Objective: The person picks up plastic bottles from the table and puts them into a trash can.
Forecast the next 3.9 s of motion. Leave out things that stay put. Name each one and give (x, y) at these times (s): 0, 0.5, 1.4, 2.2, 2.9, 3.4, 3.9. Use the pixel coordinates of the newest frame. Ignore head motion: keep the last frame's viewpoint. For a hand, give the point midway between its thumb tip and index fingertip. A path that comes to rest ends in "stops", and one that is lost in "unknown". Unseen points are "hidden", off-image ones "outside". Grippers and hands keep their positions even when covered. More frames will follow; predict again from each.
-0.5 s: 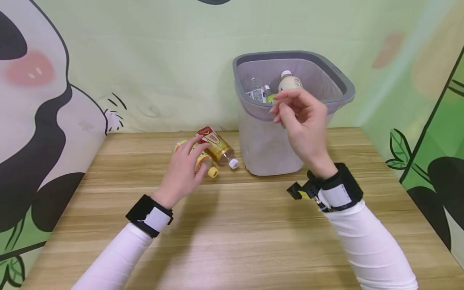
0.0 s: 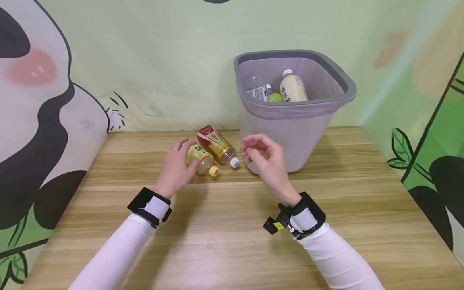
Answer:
yellow-label bottle with yellow cap: (199, 158) (197, 157) (197, 157) (186, 164) (185, 164) (208, 165) (220, 165)
left hand: (196, 149) (185, 140) (186, 143) (186, 151) (187, 149) (206, 147) (214, 147)
right hand: (242, 146) (235, 153) (234, 155) (236, 155) (237, 157) (232, 157) (232, 154)

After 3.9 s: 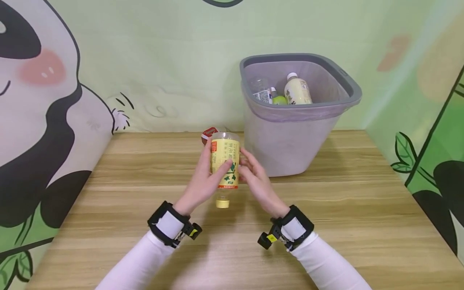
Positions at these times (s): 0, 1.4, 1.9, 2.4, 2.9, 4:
yellow-label bottle with yellow cap: (225, 166) (243, 168) (248, 167) (249, 160) (248, 142) (301, 46)
left hand: (219, 148) (223, 158) (217, 159) (215, 153) (221, 149) (227, 150)
right hand: (236, 156) (244, 157) (247, 159) (248, 157) (249, 140) (307, 43)

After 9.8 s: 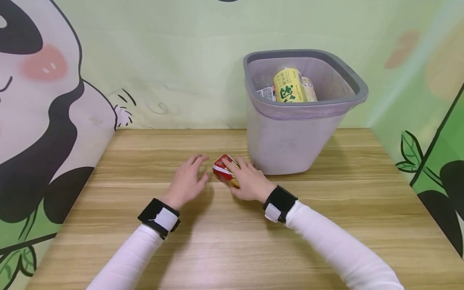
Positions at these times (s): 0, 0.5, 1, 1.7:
red and gold label bottle: (232, 174) (235, 182) (241, 180) (244, 127)
left hand: (207, 163) (207, 165) (209, 160) (227, 150)
right hand: (224, 170) (227, 176) (234, 165) (243, 113)

